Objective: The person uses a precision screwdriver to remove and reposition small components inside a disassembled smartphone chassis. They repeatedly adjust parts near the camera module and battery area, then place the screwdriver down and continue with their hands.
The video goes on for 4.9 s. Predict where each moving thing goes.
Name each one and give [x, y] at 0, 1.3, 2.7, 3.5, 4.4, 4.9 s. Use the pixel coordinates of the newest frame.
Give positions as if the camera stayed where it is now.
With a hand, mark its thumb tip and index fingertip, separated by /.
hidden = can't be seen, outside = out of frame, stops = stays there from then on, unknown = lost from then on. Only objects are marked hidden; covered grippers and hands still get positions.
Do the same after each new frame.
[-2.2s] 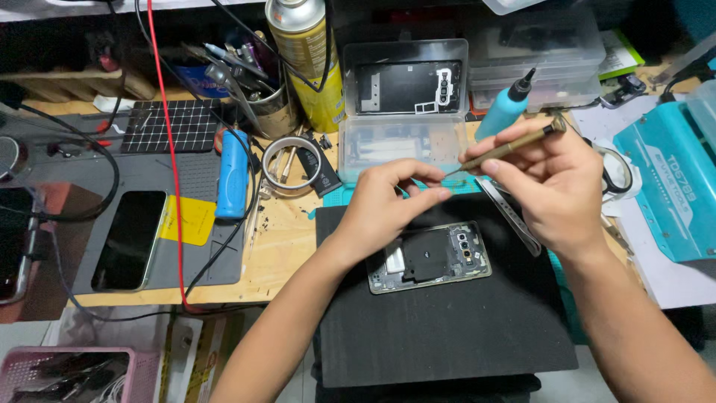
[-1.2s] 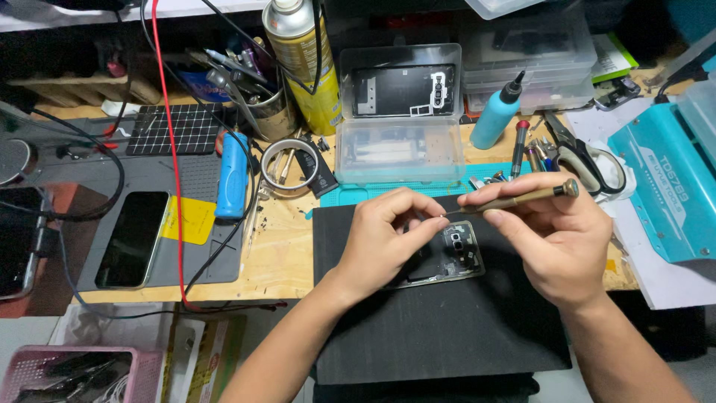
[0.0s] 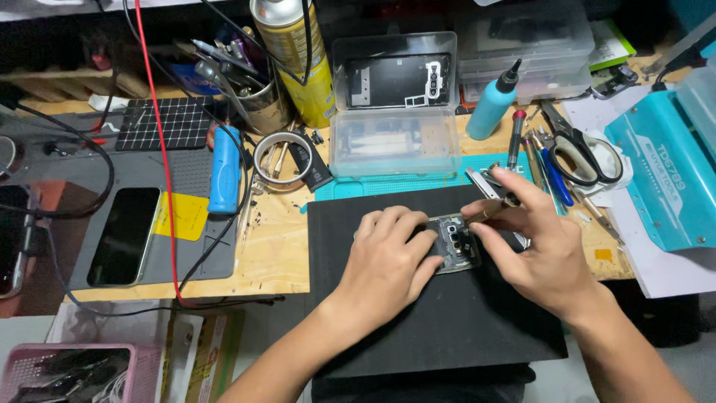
bronze precision screwdriver: [492, 210] [459, 220] [454, 219] [510, 228] [495, 238] [491, 234]
left hand: [438, 263]/[433, 237] [400, 158]/[399, 152] [422, 170]/[416, 159] [449, 242]/[452, 221] [445, 255]/[459, 222] [430, 260]/[433, 242]
right hand: [478, 227]/[499, 169] [451, 233]/[455, 192] [454, 235]/[441, 195] [498, 241]/[549, 191] [483, 245]/[518, 210] [485, 249]/[499, 198]

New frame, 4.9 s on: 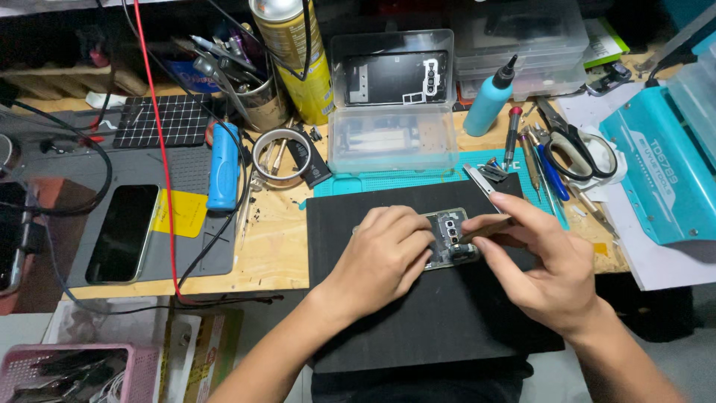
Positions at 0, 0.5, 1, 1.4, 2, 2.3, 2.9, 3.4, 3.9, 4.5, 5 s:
bronze precision screwdriver: [488, 229] [465, 239] [460, 240] [455, 245] [442, 248] [448, 243] [445, 238] [447, 237] [447, 237] [438, 241] [442, 241]
left hand: [428, 256]/[431, 238] [425, 274]/[429, 262] [424, 275]/[429, 261] [422, 276]/[426, 263] [421, 276]/[424, 264] [423, 275]/[429, 261] [427, 270]/[426, 258] [426, 268]/[425, 256] [426, 267]/[428, 253] [424, 267]/[425, 256] [427, 279]/[426, 259]
right hand: [482, 244]/[496, 194] [464, 254]/[463, 207] [459, 255]/[456, 209] [458, 260]/[448, 218] [446, 261]/[435, 232] [444, 256]/[442, 224] [442, 259]/[442, 216] [440, 254]/[441, 210] [439, 249]/[437, 210] [444, 263]/[436, 220] [449, 260]/[441, 218]

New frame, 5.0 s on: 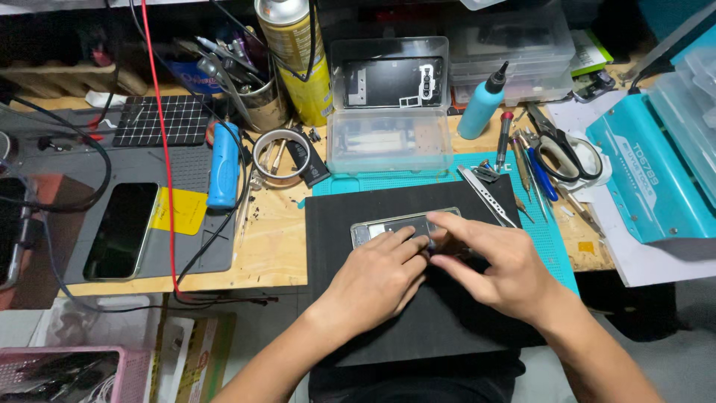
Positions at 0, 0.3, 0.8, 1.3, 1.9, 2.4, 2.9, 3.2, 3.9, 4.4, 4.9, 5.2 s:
bronze precision screwdriver: [436, 241] [436, 242] [477, 113] [451, 113] [462, 116] [473, 126] [494, 167] [503, 180] [473, 194] [474, 190] [487, 170] [502, 162]
left hand: [422, 278]/[421, 259] [422, 274]/[420, 261] [422, 194]/[415, 189] [404, 174]/[397, 170] [414, 169]/[407, 154] [417, 174]/[409, 155] [430, 194]/[427, 187] [428, 203]/[426, 198] [447, 200]/[441, 195] [453, 201]/[446, 202] [447, 190]/[441, 188] [441, 191]/[438, 188]
right hand: [444, 259]/[436, 218] [445, 257]/[432, 217] [465, 116]/[472, 104] [445, 118]/[448, 108] [454, 122]/[458, 113] [469, 134]/[473, 120] [487, 176]/[494, 156] [495, 190]/[504, 167] [456, 198]/[464, 201] [462, 196]/[470, 196] [479, 177]/[494, 179] [500, 168]/[517, 177]

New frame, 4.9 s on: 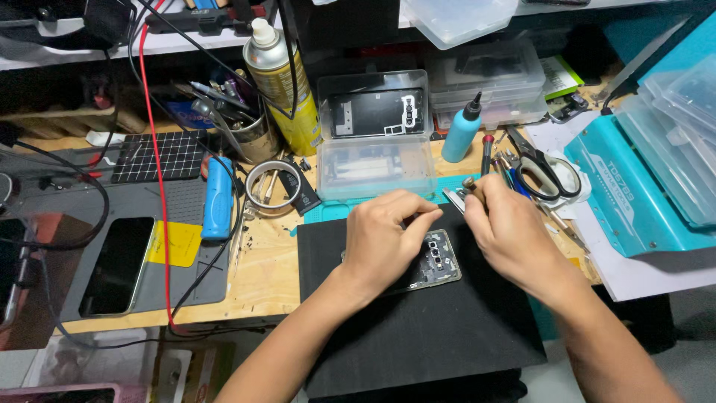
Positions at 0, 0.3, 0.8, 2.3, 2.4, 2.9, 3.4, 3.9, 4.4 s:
bronze precision screwdriver: [474, 190] [490, 181] [481, 190] [464, 211] [462, 212] [459, 219] [463, 221] [470, 229] [469, 222]
left hand: [436, 212]/[430, 210] [430, 213]/[427, 210] [424, 211]/[423, 208] [399, 237]/[400, 226] [400, 238]/[400, 227] [402, 239]/[402, 230] [422, 241]/[417, 229] [430, 291]/[420, 253] [429, 292]/[422, 257]
right hand: [467, 198]/[482, 199] [488, 187]/[506, 195] [490, 195]/[480, 179] [445, 227]/[493, 157] [445, 231]/[489, 161] [442, 235]/[480, 169] [451, 231]/[489, 175] [464, 241]/[472, 196] [462, 234]/[476, 184]

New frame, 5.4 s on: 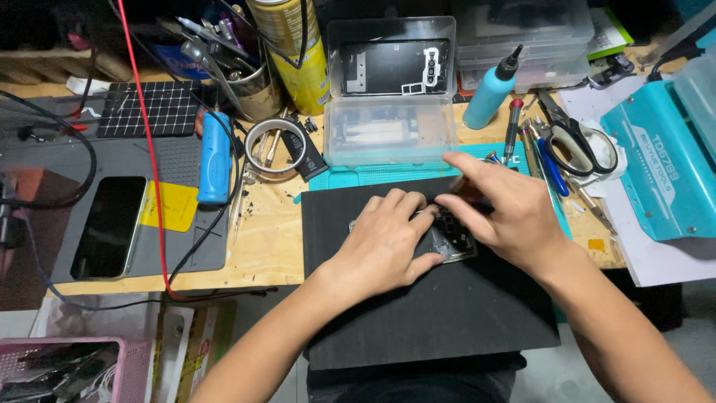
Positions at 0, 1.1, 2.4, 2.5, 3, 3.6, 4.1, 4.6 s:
bronze precision screwdriver: [456, 187] [452, 185] [453, 184] [455, 187] [457, 186] [458, 189] [460, 185] [541, 155]
left hand: [439, 262]/[433, 210] [437, 260]/[427, 217] [437, 259]/[427, 217] [437, 260]/[427, 215] [439, 259]/[431, 210] [438, 261]/[430, 210] [436, 262]/[430, 202] [436, 267]/[437, 195]
right hand: [447, 199]/[449, 154] [447, 200]/[437, 156] [450, 199]/[439, 156] [444, 194]/[447, 159] [450, 196]/[449, 161] [450, 201]/[452, 159] [457, 199]/[456, 148] [527, 161]/[557, 121]

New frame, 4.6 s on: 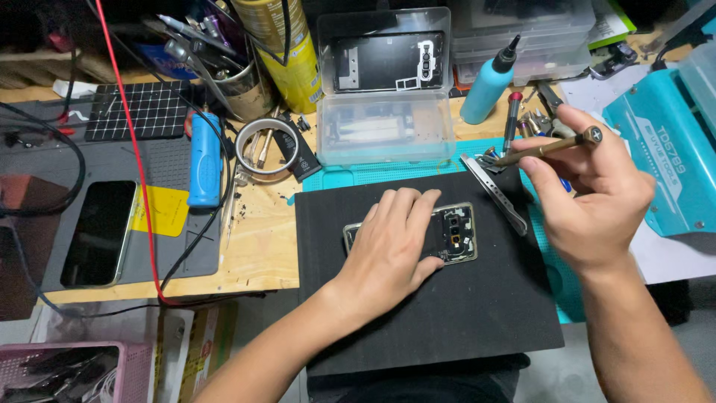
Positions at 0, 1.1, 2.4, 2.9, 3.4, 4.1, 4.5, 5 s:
bronze precision screwdriver: [543, 149] [527, 166] [563, 157] [601, 148] [596, 152] [460, 230] [552, 171] [524, 162]
opened smartphone chassis: [411, 238] [413, 239] [422, 240] [433, 175] [416, 174] [391, 198] [429, 217] [425, 217]
left hand: [437, 266]/[436, 193] [398, 249]/[397, 193] [432, 283]/[444, 203] [440, 223]/[402, 124] [429, 225]/[371, 134] [395, 235]/[378, 134] [440, 245]/[454, 170] [430, 244]/[418, 209]
right hand: [528, 156]/[559, 114] [516, 175]/[531, 153] [547, 165]/[565, 151] [607, 160]/[624, 142] [579, 165]/[598, 151] [457, 245]/[452, 227] [540, 179]/[549, 163] [519, 167]/[530, 149]

